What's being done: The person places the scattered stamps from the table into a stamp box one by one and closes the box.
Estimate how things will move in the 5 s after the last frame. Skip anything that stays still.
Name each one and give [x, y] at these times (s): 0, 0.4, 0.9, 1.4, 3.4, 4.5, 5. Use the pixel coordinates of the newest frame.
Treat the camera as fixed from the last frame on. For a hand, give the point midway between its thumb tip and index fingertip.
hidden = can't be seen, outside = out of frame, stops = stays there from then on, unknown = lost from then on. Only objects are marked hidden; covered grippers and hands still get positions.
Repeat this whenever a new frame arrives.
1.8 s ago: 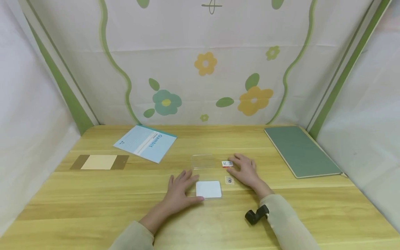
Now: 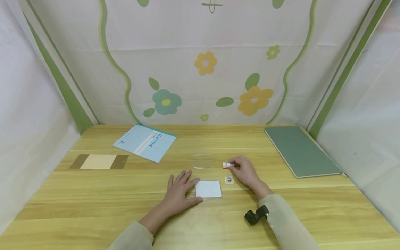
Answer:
white stamp with red stripe: [227, 165] [226, 164] [218, 166] [203, 189] stops
small beige stamp: [229, 180] [229, 180] [229, 180] hidden [229, 179] [216, 184] [215, 187]
right hand: [229, 166] [229, 165] [221, 166] [205, 186] [231, 180] [216, 182] [215, 186]

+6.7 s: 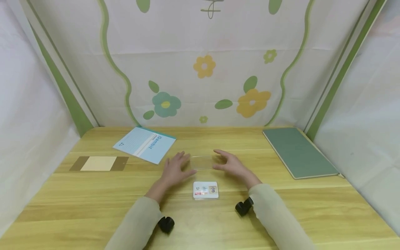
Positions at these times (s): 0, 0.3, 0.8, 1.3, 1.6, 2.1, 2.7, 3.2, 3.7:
clear plastic box lid: [202, 162] [202, 162] [202, 163] [203, 164] [205, 173] [206, 185] [206, 189] stops
left hand: [193, 163] [194, 162] [195, 163] [194, 164] [196, 173] [198, 186] unknown
right hand: [213, 159] [210, 162] [210, 162] [210, 164] [213, 173] [215, 186] [215, 191] stops

